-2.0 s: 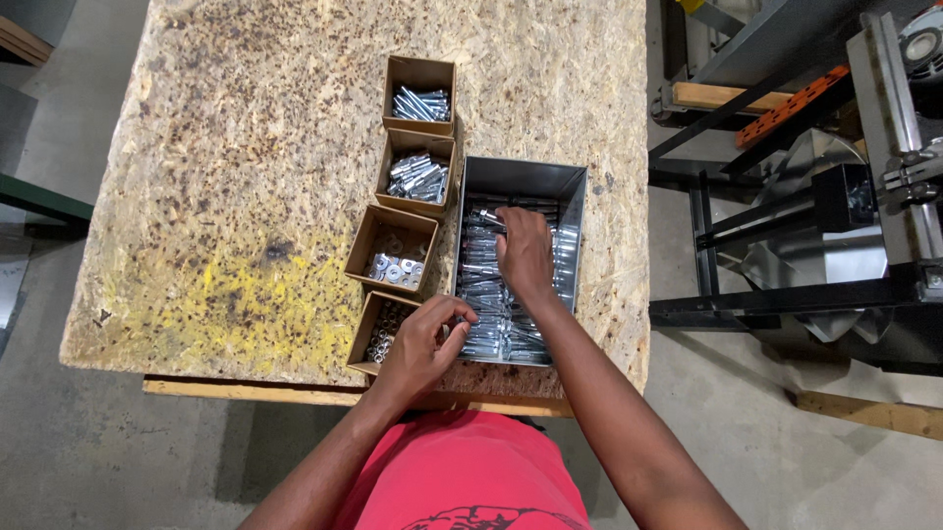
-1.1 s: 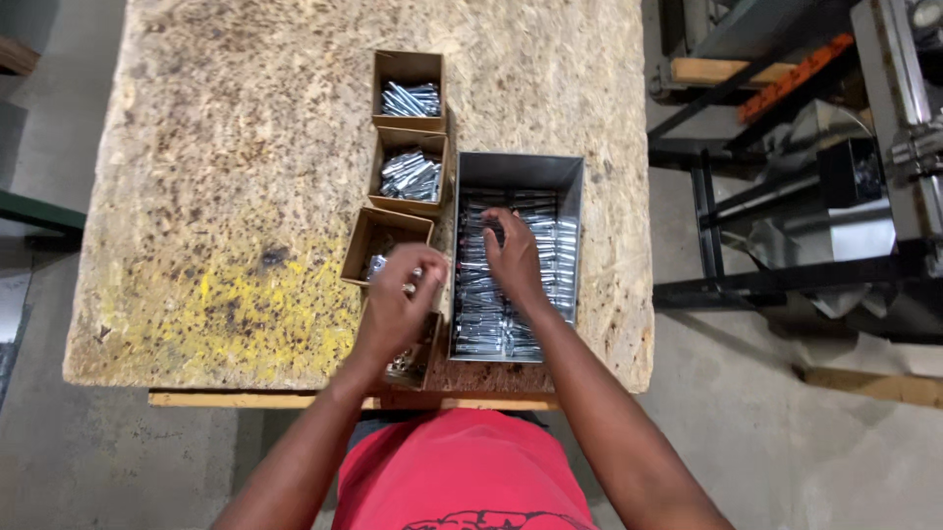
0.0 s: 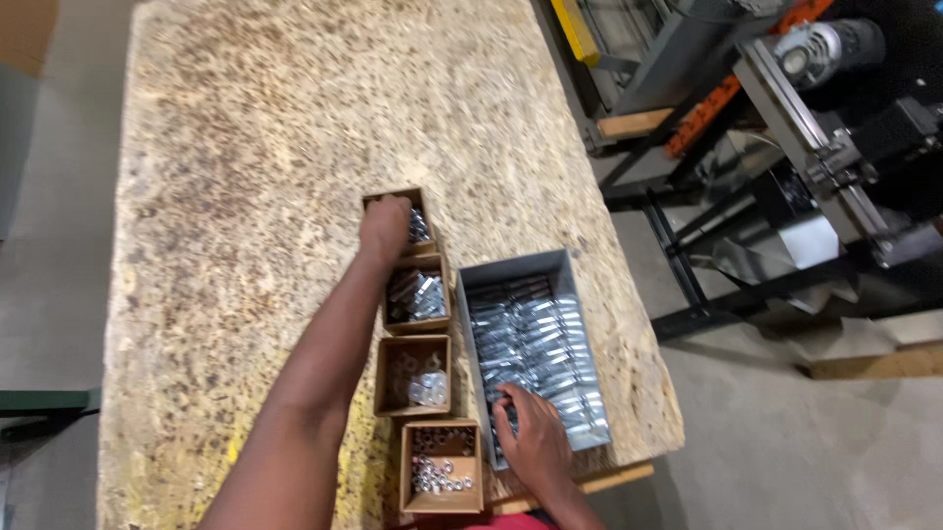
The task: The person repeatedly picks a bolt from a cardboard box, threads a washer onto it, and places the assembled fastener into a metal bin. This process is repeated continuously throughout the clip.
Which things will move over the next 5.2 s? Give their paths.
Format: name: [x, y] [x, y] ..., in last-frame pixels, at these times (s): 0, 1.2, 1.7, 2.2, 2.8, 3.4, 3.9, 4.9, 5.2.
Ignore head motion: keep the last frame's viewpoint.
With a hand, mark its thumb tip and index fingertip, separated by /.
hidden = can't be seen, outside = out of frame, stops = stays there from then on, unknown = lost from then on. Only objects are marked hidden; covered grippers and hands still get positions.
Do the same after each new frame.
silver threaded bolt: hidden [463, 390] [450, 411] [455, 404] [464, 428] [490, 414] [486, 405] [479, 435] [491, 429]
silver metal sleeve: hidden hidden hidden hidden hidden [438, 342] [417, 403] [483, 442] [495, 438]
left hand: [396, 212]/[400, 213] [460, 387]/[472, 382] [438, 407]/[446, 398] [414, 314]/[416, 307] [409, 280]/[415, 281] [436, 361]/[444, 352] [410, 406]/[410, 387] [445, 409]/[460, 406] [424, 372]/[432, 367]
right hand: [497, 407]/[496, 388] [473, 402]/[476, 369] [463, 412]/[449, 410] [462, 415]/[450, 408] [464, 434]/[455, 425] [487, 420]/[510, 372] [496, 409]/[518, 390] [495, 444]/[482, 441] [507, 442]/[501, 445]

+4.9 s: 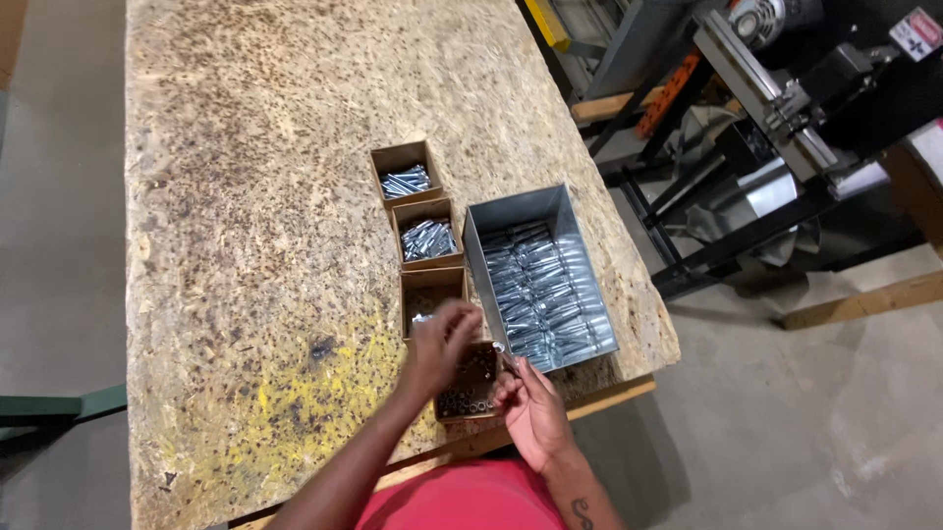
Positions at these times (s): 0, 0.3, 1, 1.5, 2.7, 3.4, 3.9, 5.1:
silver threaded bolt: [505, 356] [516, 351] [511, 351] [496, 343] [520, 358] [549, 338] [543, 337] [579, 347]
silver metal sleeve: [510, 362] [520, 358] [515, 357] [501, 349] [520, 367] [554, 346] [549, 336] [569, 346]
flat silver washer: hidden hidden hidden [458, 306] [519, 348] [547, 333] [536, 337] [557, 346]
small steel hex nut: hidden hidden hidden hidden hidden hidden [546, 340] [586, 349]
left hand: [479, 316]/[490, 323] [444, 317]/[451, 312] [448, 308]/[451, 320] [455, 301]/[457, 307] [486, 374]/[477, 370] [462, 373]/[473, 372] [548, 349]/[541, 340] [582, 351]/[586, 341]
right hand: [521, 361]/[509, 362] [532, 359]/[526, 364] [527, 352]/[509, 349] [512, 348]/[506, 352] [531, 351]/[519, 363] [561, 335]/[563, 353] [557, 325]/[545, 330] [584, 333]/[565, 338]

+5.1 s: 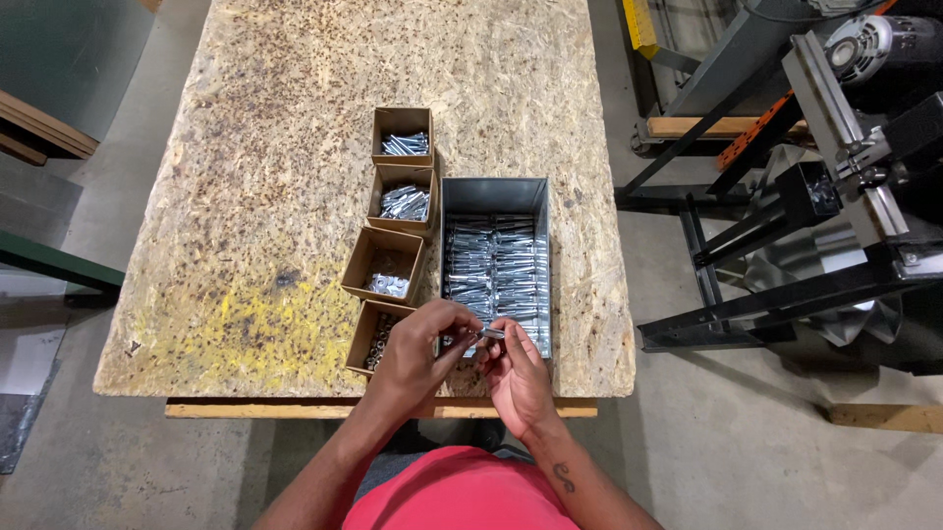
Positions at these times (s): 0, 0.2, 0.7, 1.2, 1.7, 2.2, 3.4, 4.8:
silver threaded bolt: [489, 334] [497, 333] [509, 335] [503, 334] [500, 336] [503, 339] [502, 333] [466, 289]
silver metal sleeve: [494, 334] [501, 334] [512, 335] [507, 334] [505, 337] [506, 340] [504, 333] [469, 290]
flat silver washer: [482, 331] [491, 329] [502, 329] [496, 328] [492, 330] [493, 334] [490, 330] hidden
small steel hex nut: [477, 331] [487, 329] [502, 330] [496, 331] [489, 331] [491, 334] [487, 330] hidden
left hand: [474, 333]/[479, 324] [482, 334]/[489, 324] [494, 336]/[503, 327] [499, 339]/[514, 314] [491, 336]/[505, 308] [490, 337]/[504, 317] [485, 322]/[480, 314] [431, 274]/[435, 270]
right hand: [511, 325]/[494, 327] [514, 326]/[497, 326] [525, 329]/[509, 328] [517, 330]/[504, 326] [518, 333]/[503, 329] [520, 335]/[504, 332] [522, 326]/[504, 326] [481, 285]/[468, 286]

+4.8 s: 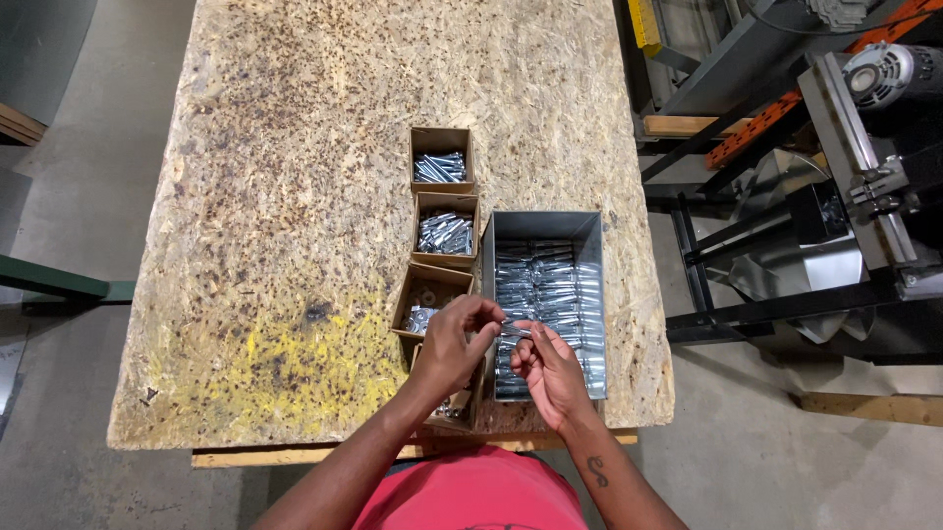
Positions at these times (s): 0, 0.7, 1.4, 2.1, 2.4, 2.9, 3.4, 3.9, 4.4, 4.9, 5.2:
silver threaded bolt: [517, 328] [524, 315] [530, 304] [526, 308] hidden hidden hidden hidden hidden hidden hidden
silver metal sleeve: [520, 330] [526, 316] [531, 304] [528, 308] hidden hidden hidden hidden hidden hidden hidden
silver threaded bolt: hidden hidden hidden hidden [470, 197] [507, 309] [510, 332] [516, 319] [514, 324] [527, 360] [510, 351]
silver metal sleeve: hidden hidden hidden hidden hidden hidden hidden [473, 281] [503, 316] [528, 361] [514, 352]
left hand: [496, 326]/[500, 321] [513, 332]/[521, 337] [457, 172]/[456, 157] [446, 165]/[451, 166] [473, 199]/[467, 190] [464, 241]/[454, 223] [453, 223]/[443, 243] [450, 271]/[455, 261] [470, 301]/[473, 290] [455, 296]/[453, 289] [429, 311]/[433, 308]
right hand: [535, 326]/[517, 324] [532, 318]/[516, 326] [551, 305]/[541, 300] [521, 315]/[516, 300] [517, 311]/[515, 289] [501, 318]/[497, 299] [502, 327]/[511, 324] [511, 321]/[528, 323] [522, 323]/[530, 324] [532, 329]/[512, 330] [520, 336]/[508, 330]

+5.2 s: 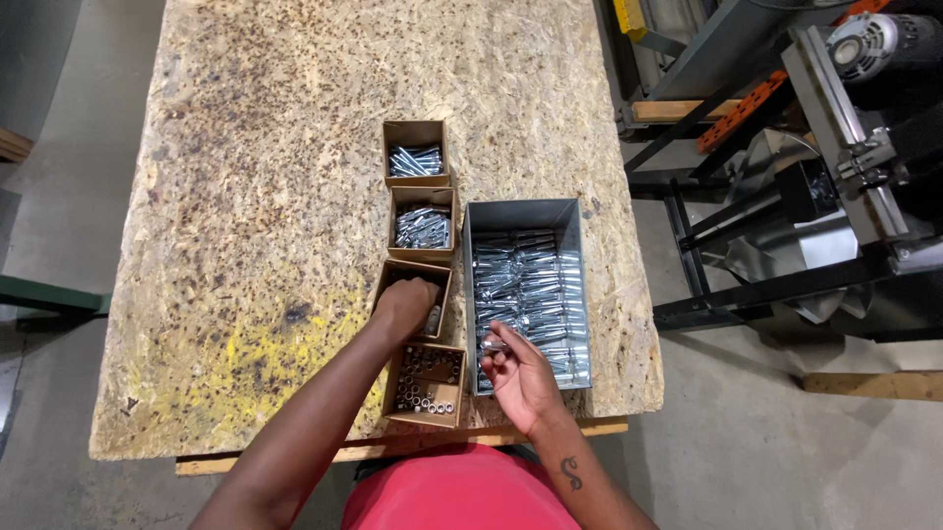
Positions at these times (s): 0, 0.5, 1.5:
left hand: [416, 309]/[420, 306] [430, 306]/[433, 304] [481, 342]/[490, 334]

